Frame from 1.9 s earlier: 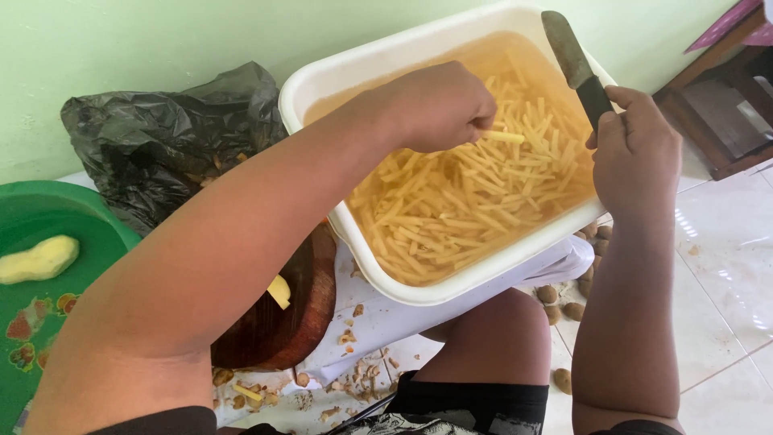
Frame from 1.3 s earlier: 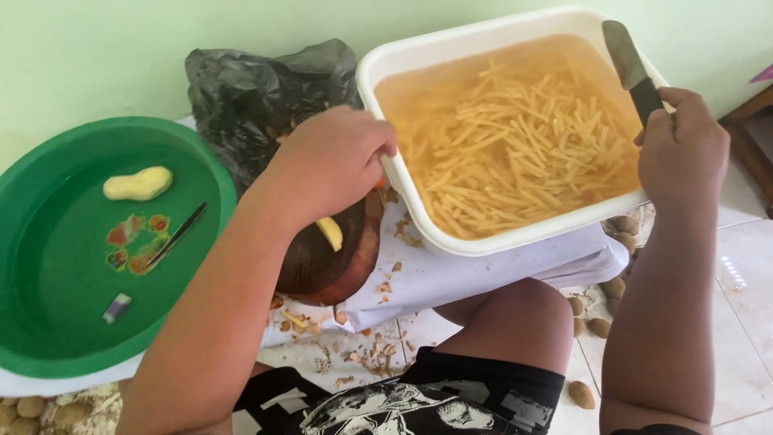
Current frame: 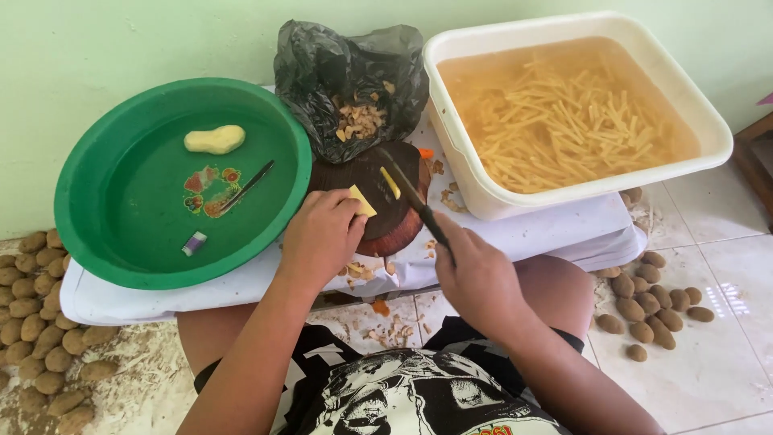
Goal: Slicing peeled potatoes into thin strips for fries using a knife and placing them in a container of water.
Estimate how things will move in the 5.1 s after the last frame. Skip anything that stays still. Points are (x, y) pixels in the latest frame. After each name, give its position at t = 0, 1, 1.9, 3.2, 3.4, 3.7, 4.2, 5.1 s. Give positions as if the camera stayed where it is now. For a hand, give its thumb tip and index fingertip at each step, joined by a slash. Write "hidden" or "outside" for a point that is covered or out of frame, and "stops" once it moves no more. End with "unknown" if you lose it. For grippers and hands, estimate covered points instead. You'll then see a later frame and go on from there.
black-handled kitchen knife: (414, 199) (385, 229) (386, 228) (381, 230) (379, 229) (377, 228) (386, 222) (380, 232)
right hand: (445, 246)/(438, 216) (430, 287)/(405, 250) (429, 283)/(409, 250) (419, 285)/(401, 252) (421, 286)/(396, 250) (416, 284)/(393, 246) (416, 275)/(406, 243) (421, 285)/(405, 254)

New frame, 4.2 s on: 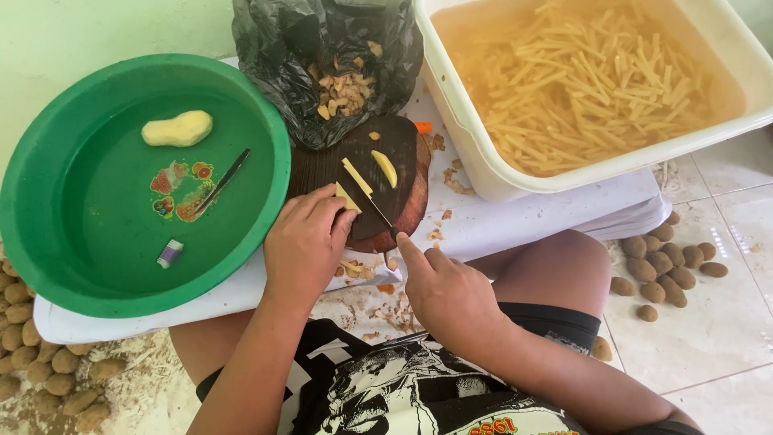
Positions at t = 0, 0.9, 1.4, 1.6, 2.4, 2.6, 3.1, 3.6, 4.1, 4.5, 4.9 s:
black-handled kitchen knife: (382, 215) (375, 228) (375, 229) (376, 227) (375, 220) (374, 224) (372, 225) (374, 230) (376, 223) (393, 210) (401, 195)
right hand: (418, 271)/(405, 239) (425, 283)/(405, 252) (423, 293)/(399, 254) (420, 285)/(406, 252) (415, 275)/(403, 242) (414, 279)/(402, 249) (411, 283)/(397, 250) (435, 296)/(402, 259) (419, 281)/(402, 247) (438, 265)/(419, 235) (440, 241)/(431, 207)

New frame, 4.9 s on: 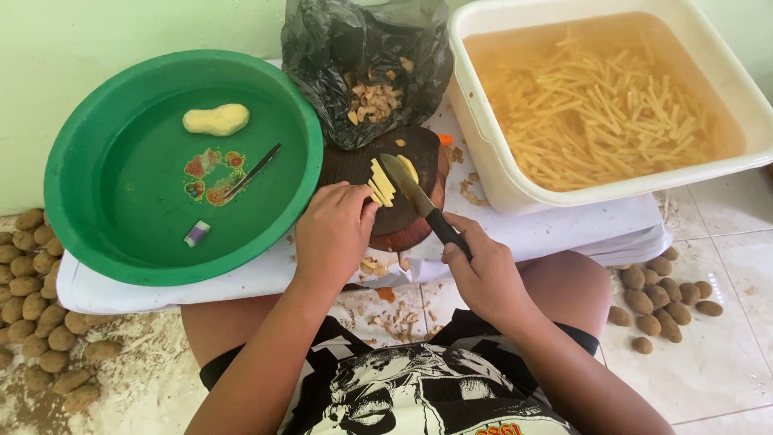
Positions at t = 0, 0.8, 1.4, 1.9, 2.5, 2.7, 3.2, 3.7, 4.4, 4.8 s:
black-handled kitchen knife: (422, 202) (409, 216) (428, 207) (593, 156) (660, 131) (742, 37) (694, 44) stops
flat potato slice: (380, 185) (380, 182) (398, 168) (572, 107) hidden hidden hidden hidden hidden hidden
bunch of potato strips: hidden hidden hidden hidden hidden hidden hidden hidden (559, 135) (584, 89)
left hand: (376, 205)/(369, 193) (382, 197)/(373, 193) (361, 206)/(370, 190) (344, 215)/(366, 204) (387, 169)/(404, 157) (492, 125)/(512, 134) (514, 104)/(507, 115) (560, 71)/(560, 63) (526, 167)/(571, 133) (558, 90)/(589, 70)
right hand: (455, 248)/(448, 216) (445, 255)/(431, 229) (468, 256)/(451, 222) (621, 229)/(620, 182) (675, 206)/(690, 160) (747, 115)/(758, 72) (710, 103)/(705, 73) stops

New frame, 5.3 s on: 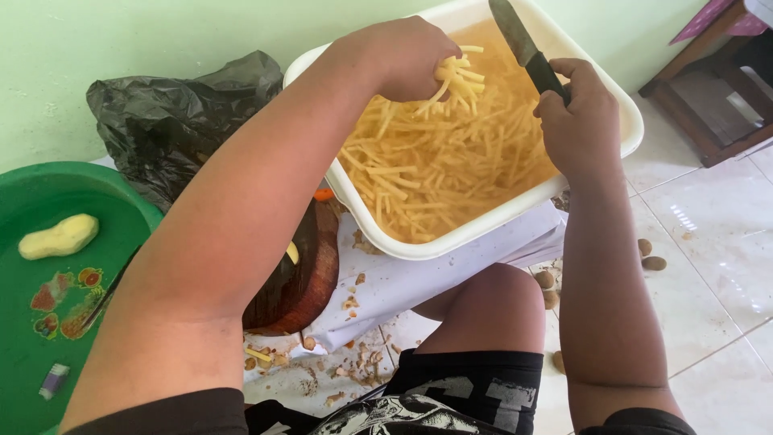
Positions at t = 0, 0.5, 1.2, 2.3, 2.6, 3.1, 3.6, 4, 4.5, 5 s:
black-handled kitchen knife: (527, 51) (525, 52) (522, 52) (524, 52) (523, 52) (524, 53) (523, 53) (520, 54) (519, 55) (515, 61)
left hand: (434, 87)/(434, 95) (396, 77)/(450, 75) (429, 225)/(468, 169) (432, 173)/(437, 181) (443, 196)/(438, 186) (459, 138)/(454, 143) (426, 113)/(458, 122) (381, 120)/(426, 130) (260, 238)/(297, 231) (281, 274)/(270, 243)
right hand: (555, 102)/(546, 73) (556, 103)/(546, 72) (553, 102)/(545, 70) (555, 104)/(544, 71) (556, 102)/(543, 70) (556, 103)/(547, 72) (557, 102)/(546, 71) (554, 103)/(543, 70) (554, 106)/(542, 70) (542, 133)/(541, 84)

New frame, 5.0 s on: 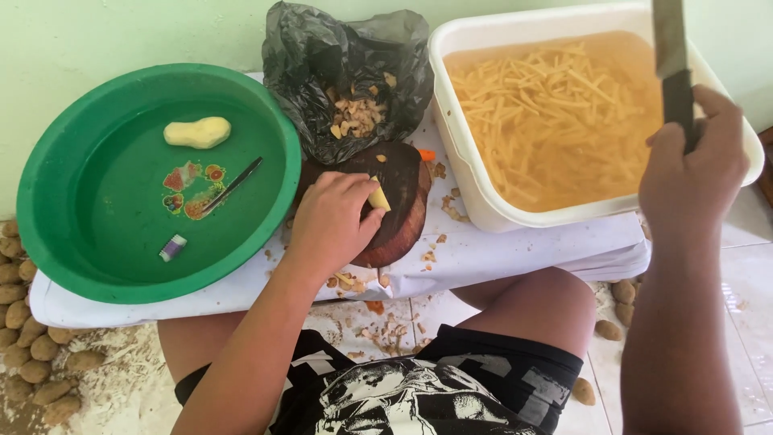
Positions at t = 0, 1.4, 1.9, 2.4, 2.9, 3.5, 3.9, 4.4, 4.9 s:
black-handled kitchen knife: (674, 65) (397, 219) (401, 227) (398, 215) (400, 226) (392, 217) (405, 236) (399, 230) (387, 228)
left hand: (382, 211)/(377, 181) (376, 203)/(375, 196) (373, 202)/(376, 189) (373, 203)/(373, 190) (372, 202)/(372, 192) (373, 199)/(373, 193) (372, 199)/(374, 192) (360, 203)/(365, 191) (363, 205)/(359, 194)
right hand: (678, 139)/(693, 93) (427, 284)/(414, 243) (431, 296)/(422, 260) (423, 280)/(417, 243) (427, 292)/(420, 254) (422, 285)/(410, 245) (431, 299)/(430, 256) (428, 289)/(423, 247) (415, 290)/(409, 251)

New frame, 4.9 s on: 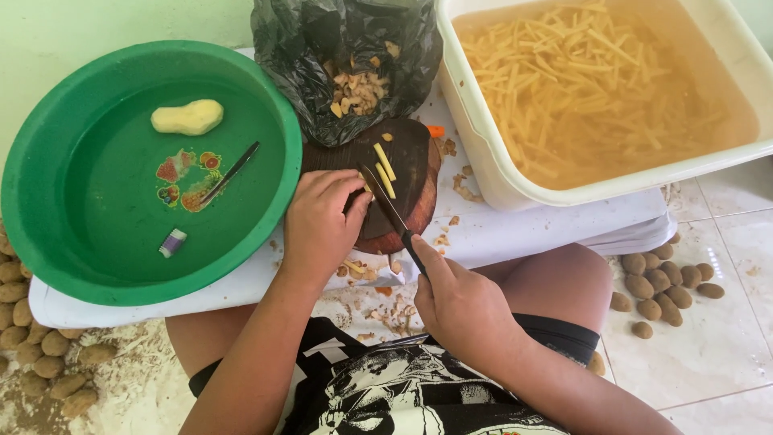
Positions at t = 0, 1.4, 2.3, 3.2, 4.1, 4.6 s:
black-handled kitchen knife: (394, 217) (418, 209) (405, 213) (415, 186) (409, 185) (424, 208)
left hand: (367, 194)/(362, 182) (381, 204)/(382, 178) (375, 204)/(374, 189) (391, 200)/(385, 162) (392, 200)/(385, 162) (387, 203)/(375, 163)
right hand: (425, 281)/(418, 240) (453, 272)/(446, 229) (434, 279)/(427, 235) (446, 242)/(436, 204) (440, 250)/(428, 210) (471, 272)/(451, 232)

